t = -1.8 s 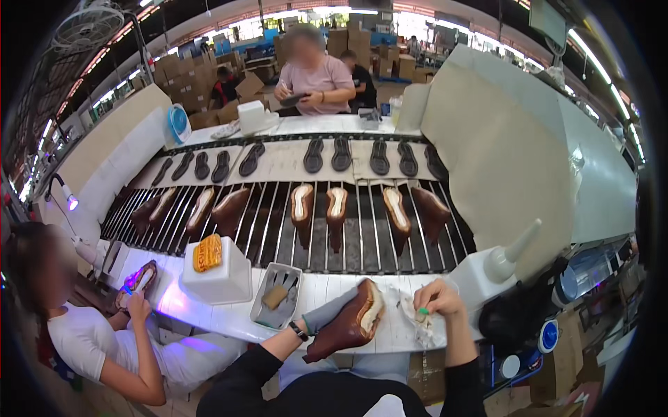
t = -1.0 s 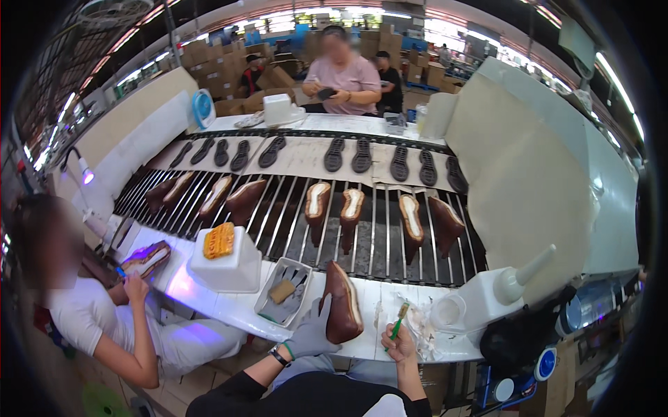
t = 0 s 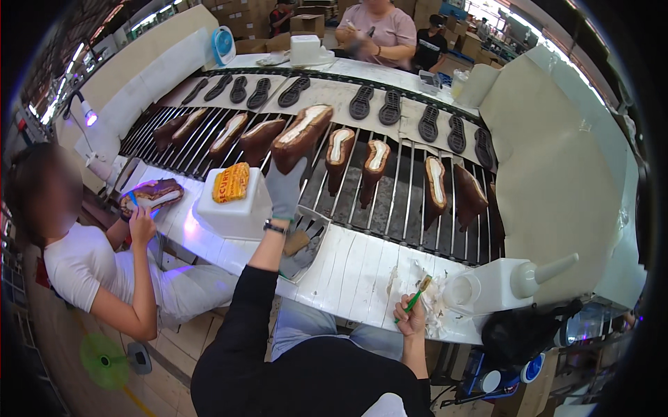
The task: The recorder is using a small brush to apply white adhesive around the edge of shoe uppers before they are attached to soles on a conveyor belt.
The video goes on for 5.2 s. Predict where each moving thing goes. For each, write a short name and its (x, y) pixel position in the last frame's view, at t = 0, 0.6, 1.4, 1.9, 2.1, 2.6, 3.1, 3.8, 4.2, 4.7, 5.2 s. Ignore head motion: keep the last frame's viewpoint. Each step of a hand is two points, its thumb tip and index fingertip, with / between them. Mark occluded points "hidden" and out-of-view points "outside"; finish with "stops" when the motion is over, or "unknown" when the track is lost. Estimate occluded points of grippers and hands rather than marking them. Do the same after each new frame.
green toothbrush: (416, 296) (415, 297) (415, 304) (412, 295) (413, 292) (477, 301) (463, 299) (449, 290) (387, 328) (406, 299) (424, 274)
brown leather boot upper: (374, 166) (374, 166) (371, 169) (373, 171) (372, 138) (333, 256) (316, 278) (363, 308) (368, 311) (372, 315) (375, 314)
left hand: (304, 161)/(287, 148) (298, 176)/(283, 169) (360, 130)/(372, 144) (363, 139)/(375, 145) (333, 105)/(357, 106) (367, 269)/(355, 246) (339, 301)/(324, 277) (367, 317)/(374, 298) (375, 319)/(368, 296) (381, 321)/(368, 301) (385, 319)/(375, 301)
right hand: (419, 298)/(408, 300) (418, 300)/(406, 302) (416, 303)/(405, 310) (417, 298)/(401, 301) (417, 296)/(405, 298) (473, 315)/(476, 315) (463, 309)/(467, 312) (447, 304)/(447, 297) (389, 333)/(393, 325) (409, 309)/(411, 310) (426, 285)/(429, 288)

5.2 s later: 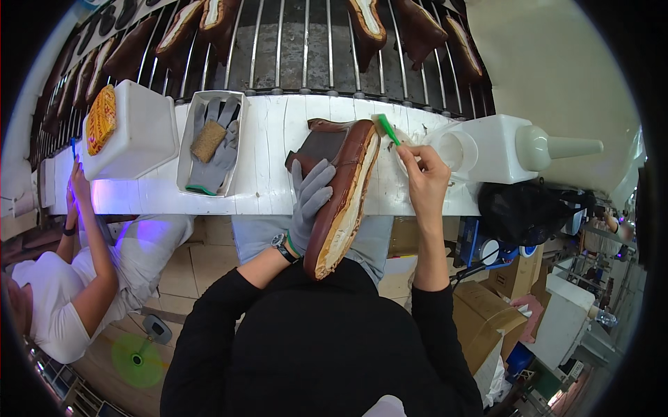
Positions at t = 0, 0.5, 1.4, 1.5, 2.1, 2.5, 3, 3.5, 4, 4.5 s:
green toothbrush: (392, 134) (390, 129) (392, 148) (391, 146) (389, 143) (389, 146) (386, 146) (390, 144) (388, 142) (392, 157)
brown leather boot upper: (339, 196) (336, 195) (321, 180) stops
left hand: (352, 206)/(330, 191) (347, 205)/(315, 188) (343, 188)/(313, 158) (342, 189)/(312, 157) (343, 192)/(315, 154) (342, 196)/(316, 157) (343, 199)/(321, 158) (343, 201)/(324, 159) (341, 198)/(322, 155) (337, 196)/(317, 151)
right hand: (399, 150)/(403, 153) (398, 144)/(400, 150) (402, 170)/(400, 170) (402, 168)/(400, 167) (400, 162)/(396, 157) (398, 166)/(394, 160) (394, 167)/(392, 161) (393, 167)/(393, 160) (394, 163)/(393, 162) (404, 161)/(396, 169)

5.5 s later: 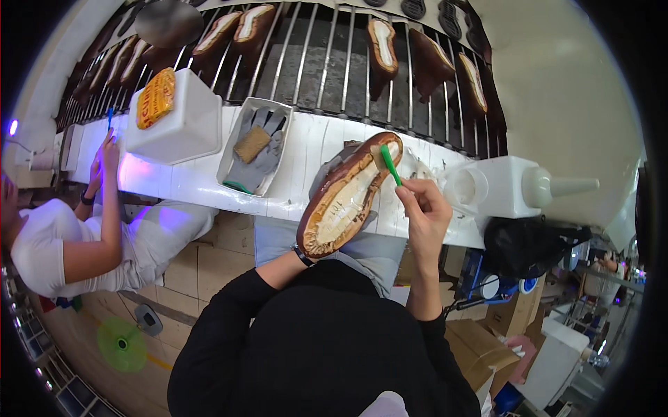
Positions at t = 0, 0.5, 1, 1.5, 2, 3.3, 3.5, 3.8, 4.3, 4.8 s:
green toothbrush: (391, 168) (365, 251) (399, 208) (400, 239) (416, 205) (461, 196) (466, 205) (454, 183) (435, 190) (454, 141)
brown leather boot upper: (349, 196) (355, 193) (370, 197) (378, 216) (399, 177) (311, 181) (311, 186) (362, 194) (385, 199) (389, 208)
left hand: (356, 208)/(355, 172) (327, 194)/(352, 178) (382, 219)/(380, 172) (375, 249)/(400, 193) (364, 211)/(400, 185) (287, 165)/(321, 161) (301, 174)/(325, 171) (340, 157)/(366, 160) (386, 193)/(383, 154) (394, 221)/(388, 166)
right hand: (397, 192)/(400, 187) (372, 255)/(374, 246) (401, 223)/(407, 216) (408, 249)/(418, 234) (444, 206)/(448, 198) (464, 212)/(464, 211) (470, 209)/(460, 206) (459, 198)/(459, 191) (438, 200)/(445, 191) (466, 161)/(468, 160)

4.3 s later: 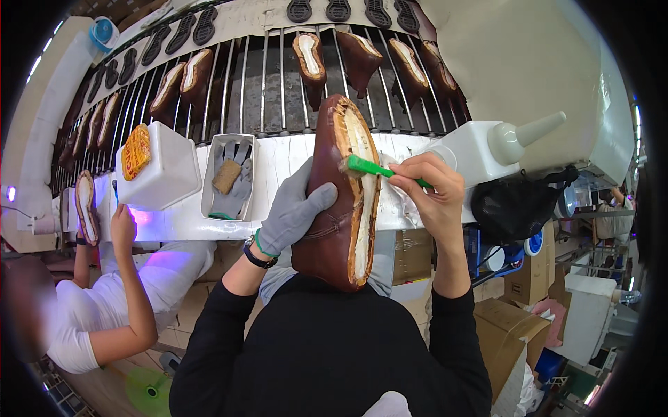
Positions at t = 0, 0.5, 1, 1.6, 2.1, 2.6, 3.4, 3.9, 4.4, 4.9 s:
green toothbrush: (384, 172) (392, 122) (389, 172) (367, 255) (378, 220) (367, 185) (384, 224) (379, 214) (375, 210) (375, 195)
brown leather boot upper: (340, 194) (347, 201) (341, 204) (334, 192) (315, 174) (326, 180) (335, 216) (337, 240) (339, 241) (329, 213)
left hand: (334, 186)/(332, 155) (353, 212)/(340, 164) (338, 188)/(341, 164) (319, 169)/(331, 156) (287, 145)/(301, 137) (303, 151)/(313, 146) (333, 168)/(349, 179) (379, 245)/(386, 219) (369, 249)/(381, 228) (336, 162)/(354, 167)
right hand: (390, 181)/(394, 171) (408, 137)/(411, 135) (399, 176)/(406, 170) (389, 245)/(387, 234) (392, 222)/(392, 218) (381, 190)/(386, 186) (394, 228)/(394, 218) (390, 217)/(391, 207) (386, 217)/(387, 205) (387, 199)/(387, 189)

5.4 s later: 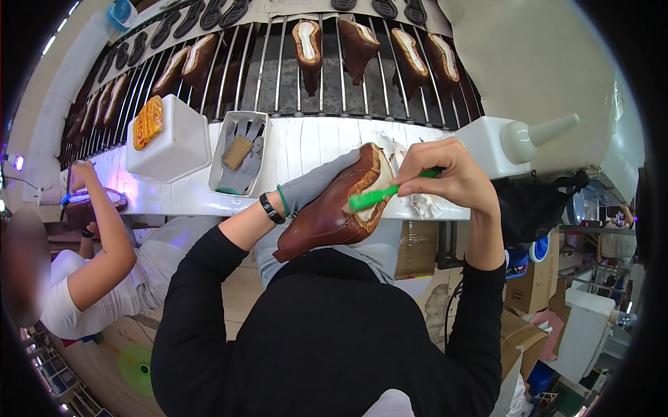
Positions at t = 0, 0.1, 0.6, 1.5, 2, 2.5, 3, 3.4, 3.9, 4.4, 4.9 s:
green toothbrush: (388, 192) (397, 220) (398, 177) (398, 179) (398, 159) (376, 41) (395, 39) (412, 86) (467, 130) (461, 139) (452, 143)
brown leather boot upper: (340, 205) (339, 200) (322, 155) (231, 70) (239, 46) stops
brown leather boot upper: (358, 49) (358, 49) (358, 49) (358, 49) (358, 49) (349, 41) (353, 46) (330, 90) (327, 160) (360, 163) (360, 163)
left hand: (355, 154)/(370, 165) (348, 150)/(364, 161) (321, 195)/(303, 141) (227, 90)/(232, 71) (225, 78)/(226, 74) (277, 110)/(271, 101) (277, 108)/(270, 97) (310, 106)/(306, 81) (327, 150)/(325, 140) (353, 117)/(336, 84) (419, 120)/(426, 103)
right hand: (402, 200)/(401, 189) (411, 217)/(409, 206) (401, 182)/(389, 187) (405, 175)/(392, 180) (405, 154)/(385, 157) (354, 47)/(366, 54) (366, 39)/(378, 44) (386, 88)/(375, 85) (456, 107)/(443, 93) (455, 116)/(440, 101) (446, 125)/(431, 113)

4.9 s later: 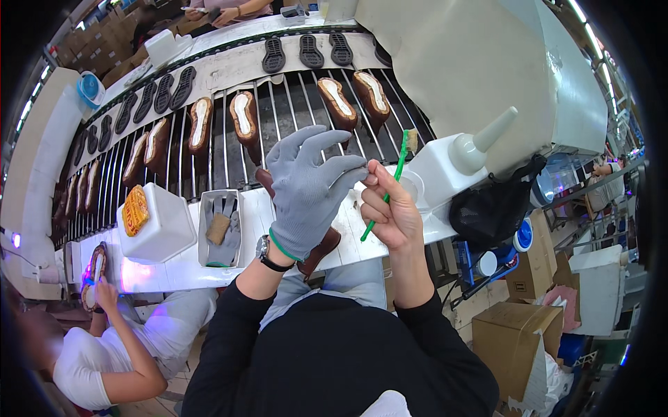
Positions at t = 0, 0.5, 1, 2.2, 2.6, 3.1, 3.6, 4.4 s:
green toothbrush: (391, 185) (387, 185) (393, 184) (398, 194) (413, 184) (414, 179) (391, 176) (396, 177)
left hand: (355, 176)/(357, 159) (350, 177)/(352, 168) (349, 177)/(350, 168) (350, 173)/(344, 172) (350, 175)/(346, 171) (361, 177)/(362, 168) (352, 181)/(355, 175) (354, 164)/(355, 162)
right hand: (382, 170)/(367, 164) (378, 172)/(361, 167) (386, 170)/(372, 167) (358, 186)/(357, 170) (371, 177)/(372, 170) (374, 175)/(374, 173) (366, 184)/(366, 175) (368, 182)/(364, 162)

